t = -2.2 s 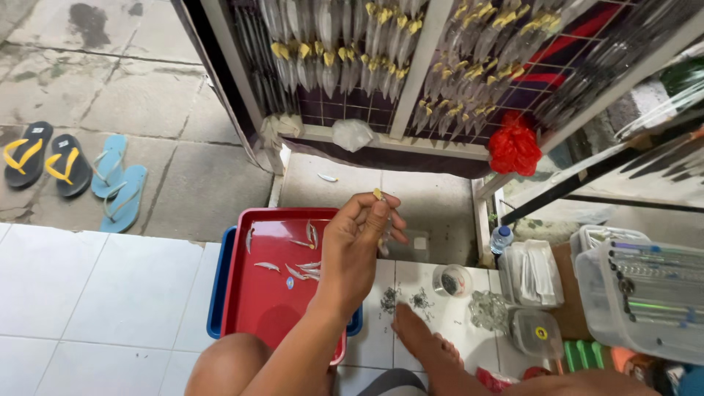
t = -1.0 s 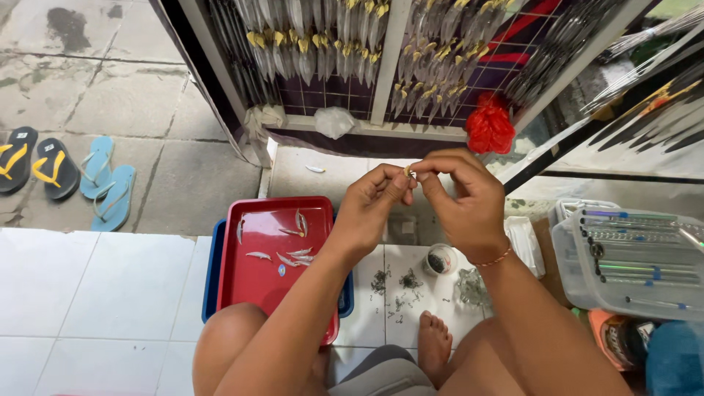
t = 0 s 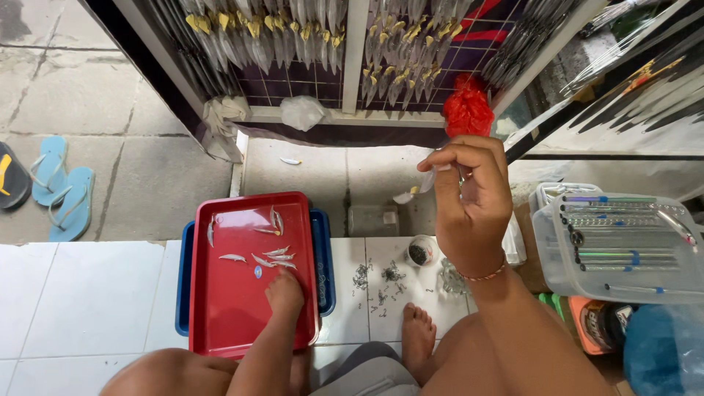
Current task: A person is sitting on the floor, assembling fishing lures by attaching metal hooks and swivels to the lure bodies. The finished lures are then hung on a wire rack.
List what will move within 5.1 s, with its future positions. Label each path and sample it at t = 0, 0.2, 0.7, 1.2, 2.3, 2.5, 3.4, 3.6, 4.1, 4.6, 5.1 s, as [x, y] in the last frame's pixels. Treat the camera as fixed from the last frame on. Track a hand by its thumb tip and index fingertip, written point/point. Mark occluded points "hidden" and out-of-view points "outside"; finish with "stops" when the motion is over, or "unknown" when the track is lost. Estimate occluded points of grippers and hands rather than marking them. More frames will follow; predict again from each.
chain of yellow-tipped silver lures: [422, 184] [427, 203] [394, 217] [371, 219] [308, 211] [318, 215] [361, 232] [364, 231] [371, 229] [380, 227] [385, 224]
yellow-tipped silver lure: [288, 266] [286, 252] [353, 161] [330, 175] [286, 156] [287, 156] [345, 192] [358, 197] [368, 207] [390, 207] [402, 204]
yellow-tipped silver lure: hidden hidden hidden hidden hidden hidden hidden hidden hidden [288, 305] [294, 270]
left hand: [290, 278]/[283, 275] [289, 257]/[278, 259] [353, 154]/[358, 147] [332, 163]/[341, 161] [305, 168]/[300, 161] [307, 168]/[304, 161] [356, 187]/[364, 184] [368, 197]/[377, 194] [369, 199]/[378, 201] [302, 231]/[296, 230] [288, 298]/[288, 289]
right hand: [442, 153]/[429, 162] [441, 156]/[428, 161] [398, 174]/[384, 186] [374, 182]/[367, 195] [373, 270]/[377, 268] [372, 268]/[375, 275] [358, 186]/[359, 172] [375, 196]/[373, 188] [380, 195]/[377, 191] [405, 192]/[403, 186] [420, 188]/[418, 180]

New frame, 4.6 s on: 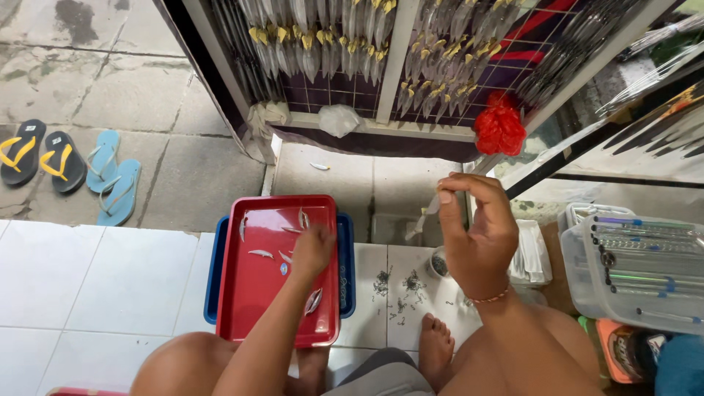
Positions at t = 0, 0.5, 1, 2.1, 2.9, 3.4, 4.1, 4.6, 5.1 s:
chain of yellow-tipped silver lures: [419, 224] [424, 223] [412, 230] [367, 228] hidden hidden hidden hidden [407, 235]
yellow-tipped silver lure: [313, 301] [326, 266] [346, 209] [358, 205] [327, 168] [354, 184] [411, 211] [405, 213] [426, 215]
yellow-tipped silver lure: hidden hidden hidden hidden hidden hidden [299, 291] [299, 291] [320, 248]
left hand: [332, 231]/[326, 231] [311, 297]/[311, 289] [335, 196]/[331, 195] [355, 176]/[375, 197] [351, 187]/[367, 182] [372, 189]/[380, 189] [416, 210]/[412, 206] [406, 213]/[407, 210] [328, 210]/[325, 213]
right hand: [445, 193]/[444, 188] [459, 191]/[457, 184] [440, 195]/[439, 184] [389, 229]/[392, 226] [388, 303]/[391, 313] [404, 201]/[424, 174] [423, 206]/[422, 204] [420, 206]/[413, 210] [442, 203]/[432, 202]

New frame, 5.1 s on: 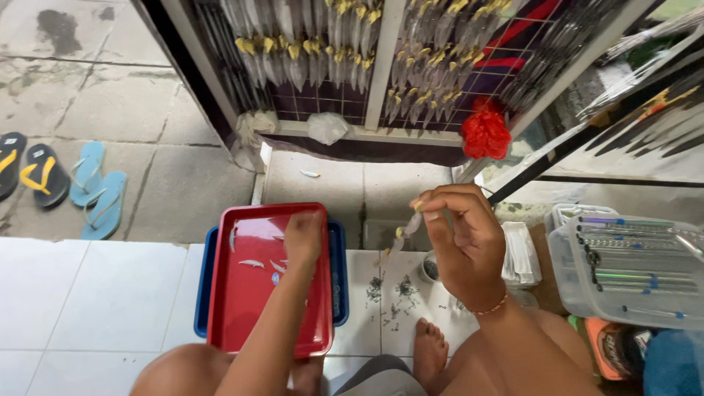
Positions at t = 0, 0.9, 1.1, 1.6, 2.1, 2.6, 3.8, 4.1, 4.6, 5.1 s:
chain of yellow-tipped silver lures: [397, 240] [423, 234] [410, 242] [397, 243] [394, 239] [350, 236] hidden hidden [389, 217] [402, 187]
yellow-tipped silver lure: [414, 221] [439, 210] [427, 217] [411, 224] [410, 223] hidden hidden hidden hidden hidden
yellow-tipped silver lure: [311, 255] [336, 202] [370, 200] [382, 209] [380, 207] [337, 185] [355, 185] [368, 189] [384, 194] [403, 165]
left hand: [319, 216]/[316, 219] [332, 201]/[328, 199] [379, 194]/[379, 183] [384, 208]/[387, 198] [386, 206]/[389, 198] [351, 186]/[357, 188] [359, 187]/[370, 191] [376, 191]/[382, 194] [396, 203]/[394, 200] [395, 167]/[397, 158]
right hand: [431, 207]/[421, 207] [452, 189]/[442, 189] [440, 194]/[434, 195] [427, 203]/[433, 203] [423, 202]/[430, 203] [399, 266]/[400, 275] [393, 203]/[401, 180] [383, 196]/[381, 192] [405, 189]/[398, 189] [408, 170]/[408, 161]

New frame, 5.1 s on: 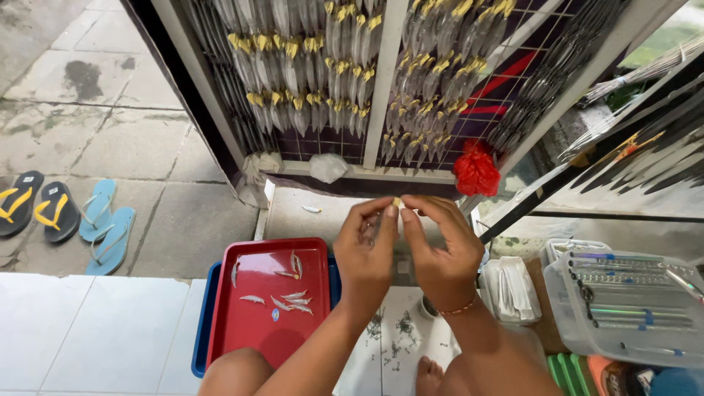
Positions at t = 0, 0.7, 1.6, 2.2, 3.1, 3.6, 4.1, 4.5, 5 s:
chain of yellow-tipped silver lures: [398, 225] [353, 64] [344, 33] [346, 19] hidden hidden hidden hidden hidden
left hand: [392, 207]/[393, 199] outside outside outside outside [299, 211]/[298, 207] [277, 318]/[278, 308] [299, 315]/[303, 302] [285, 329]/[293, 330]
right hand: [403, 210]/[402, 202] [382, 293]/[370, 254] [386, 285]/[377, 248] [387, 285]/[377, 247] [382, 279]/[377, 253] [393, 300]/[406, 293] [416, 309]/[405, 288] [417, 317]/[406, 290] [397, 313]/[390, 297]

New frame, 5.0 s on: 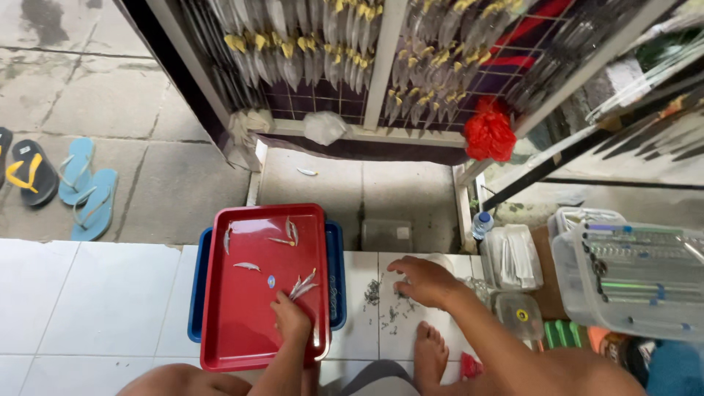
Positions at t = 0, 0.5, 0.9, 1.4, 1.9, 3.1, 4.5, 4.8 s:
yellow-tipped silver lure: [298, 288] [298, 246] [314, 227] [371, 236] [379, 243] [426, 237] [380, 254] hidden
yellow-tipped silver lure: hidden hidden hidden [291, 307] [291, 307] [309, 285] [349, 212] [322, 198]
left hand: [281, 299]/[289, 299] [305, 255]/[285, 249] [318, 226]/[311, 209] [364, 240]/[373, 245] [371, 245]/[375, 254] [313, 285]/[309, 282] [339, 216]/[360, 210] [323, 212]/[335, 202]
right hand: [397, 287]/[390, 269] [379, 305]/[377, 299] [386, 302]/[386, 306] [399, 228]/[392, 217] [391, 249]/[382, 245] [434, 221]/[427, 213] [386, 240]/[394, 226] [375, 265]/[380, 262]

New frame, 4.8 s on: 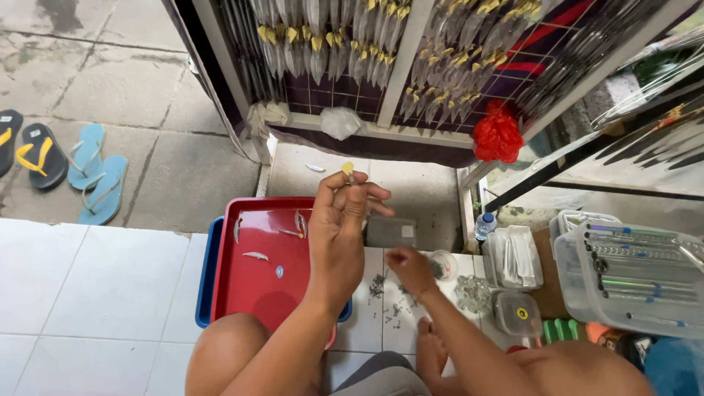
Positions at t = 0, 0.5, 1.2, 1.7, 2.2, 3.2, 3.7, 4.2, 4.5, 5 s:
yellow-tipped silver lure: [351, 176] [338, 175] [343, 179] [343, 182] [345, 182] [341, 188] [342, 187] [343, 185] [352, 186] [385, 201]
left hand: [354, 187]/[363, 180] [343, 185]/[352, 181] [351, 190]/[354, 186] [351, 190]/[355, 189] [352, 191]/[356, 189] [345, 195]/[348, 194] [347, 194]/[351, 195] [349, 195]/[350, 194] [357, 193]/[358, 191] [388, 207]/[388, 205]
right hand: [383, 254]/[388, 253] [393, 320]/[392, 327] [411, 314]/[405, 309] [383, 301]/[385, 307] [383, 289]/[374, 273] [382, 282]/[379, 283] [373, 291]/[376, 289] [385, 285]/[384, 283] [386, 265]/[385, 259] [406, 199]/[412, 187]

